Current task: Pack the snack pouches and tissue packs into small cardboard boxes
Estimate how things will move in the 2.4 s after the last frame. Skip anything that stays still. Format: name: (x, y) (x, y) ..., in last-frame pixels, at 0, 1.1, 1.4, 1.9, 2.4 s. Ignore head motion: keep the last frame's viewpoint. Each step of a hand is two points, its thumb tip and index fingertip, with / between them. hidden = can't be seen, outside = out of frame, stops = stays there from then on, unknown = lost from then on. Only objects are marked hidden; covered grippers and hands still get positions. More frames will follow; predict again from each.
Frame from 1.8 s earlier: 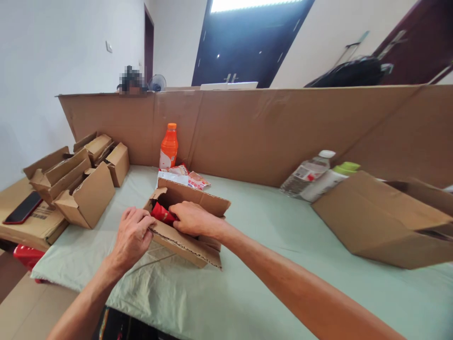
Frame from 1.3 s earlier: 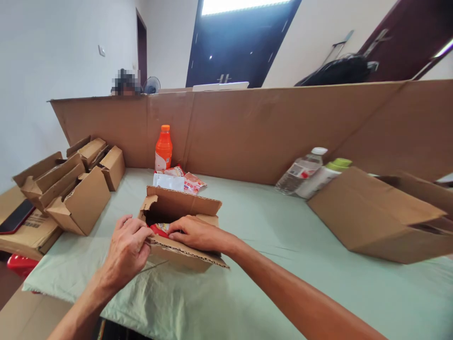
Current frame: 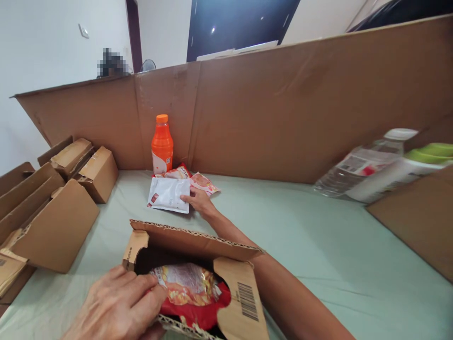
small cardboard box: (195, 283) (192, 292) (192, 301) outside outside
pink snack pouch: (204, 183) (200, 184) (209, 195) (387, 247) hidden
white Super Meal pouch: (169, 195) (166, 216) stops
left hand: (149, 308)/(169, 296) (141, 319)/(152, 335) (140, 329)/outside outside unknown
right hand: (180, 197)/(179, 193) (193, 203)/(196, 198) (224, 200)/(217, 201) unknown

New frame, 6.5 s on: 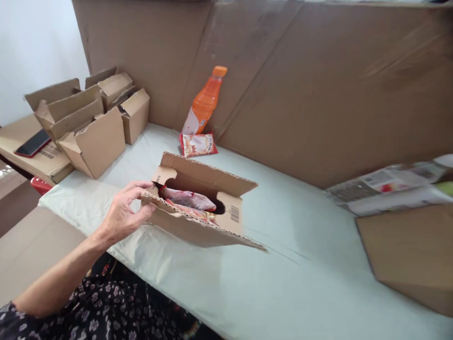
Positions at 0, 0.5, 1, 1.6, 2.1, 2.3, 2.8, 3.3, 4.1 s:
small cardboard box: (198, 210) (205, 214) (198, 208) (196, 208) (165, 209) (122, 189) (140, 142) (151, 112) (152, 111)
left hand: (153, 202)/(155, 202) (156, 199)/(158, 192) (158, 185)/(156, 165) (159, 203)/(165, 179) (126, 229)/(127, 196) (86, 220)/(85, 195) (135, 164)/(126, 150) (150, 134)/(137, 118) (176, 168)/(171, 157)

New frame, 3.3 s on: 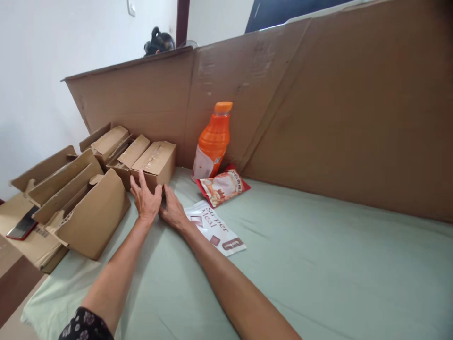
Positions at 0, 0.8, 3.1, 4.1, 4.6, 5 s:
left hand: (158, 185)/(140, 170) (201, 231)/(189, 211) outside outside outside outside/(222, 329)
right hand: (158, 204)/(161, 183) (200, 270)/(201, 253) unknown

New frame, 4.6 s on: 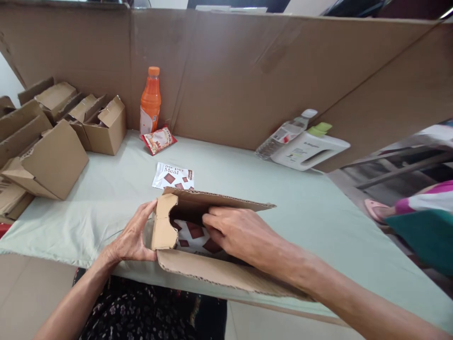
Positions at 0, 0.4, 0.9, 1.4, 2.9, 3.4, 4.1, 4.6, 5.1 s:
white Super Meal pouch: (174, 177) (174, 177) (174, 177) (174, 177) hidden (220, 206) (183, 233) (192, 226) (192, 226)
long cardboard box: (216, 241) (198, 233) (194, 232) (201, 231) (199, 234) (197, 226) (189, 227) (176, 219) (176, 219)
white Super Meal pouch: (195, 236) (178, 240) (172, 239) (214, 241) stops
left hand: (164, 258)/(157, 200) (154, 250)/(144, 192) (152, 274)/(157, 227) (166, 254)/(179, 254) (176, 254)/(183, 242) (161, 251)/(172, 243) (162, 271)/(187, 241) (141, 143)/(138, 144) (156, 138)/(153, 139)
right hand: (211, 226)/(210, 233) (205, 239)/(209, 249) (192, 234)/(190, 248) (286, 192)/(275, 188) unknown

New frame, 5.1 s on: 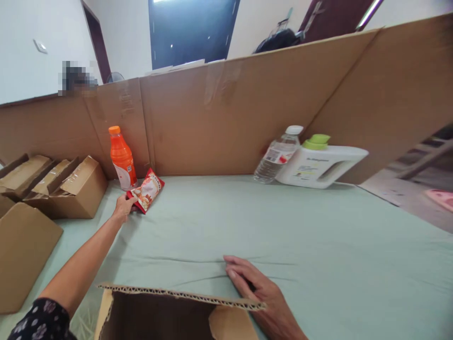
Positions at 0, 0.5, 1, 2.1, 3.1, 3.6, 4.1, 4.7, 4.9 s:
red and white snack pouch: (147, 192) (169, 215) hidden outside outside hidden hidden hidden hidden
long cardboard box: (177, 316) (177, 316) (177, 316) outside outside outside (179, 335) (48, 251) (48, 251)
left hand: (138, 192)/(137, 192) (130, 221)/(135, 196) unknown
right hand: (228, 270)/(223, 273) (289, 253)/(254, 233) unknown

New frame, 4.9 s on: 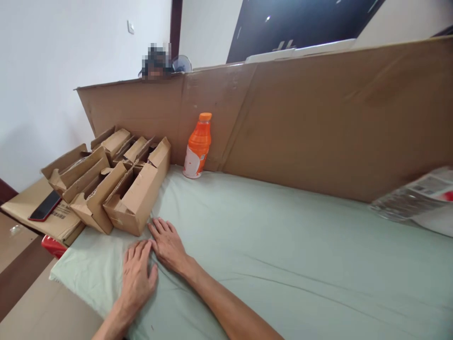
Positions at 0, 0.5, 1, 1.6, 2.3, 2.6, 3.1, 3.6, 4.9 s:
left hand: (150, 265)/(152, 242) (146, 258)/(143, 244) (123, 231)/(116, 222) (161, 297)/(157, 278) (161, 298)/(157, 280) (161, 300)/(159, 282) (158, 302)/(161, 285) (158, 304)/(162, 287) (149, 230)/(151, 211)
right hand: (151, 240)/(148, 226) (163, 287)/(156, 266) (168, 301)/(160, 279) (176, 332)/(168, 304) outside/(175, 314) outside/(177, 315) outside/(179, 318) outside/(180, 323) unknown

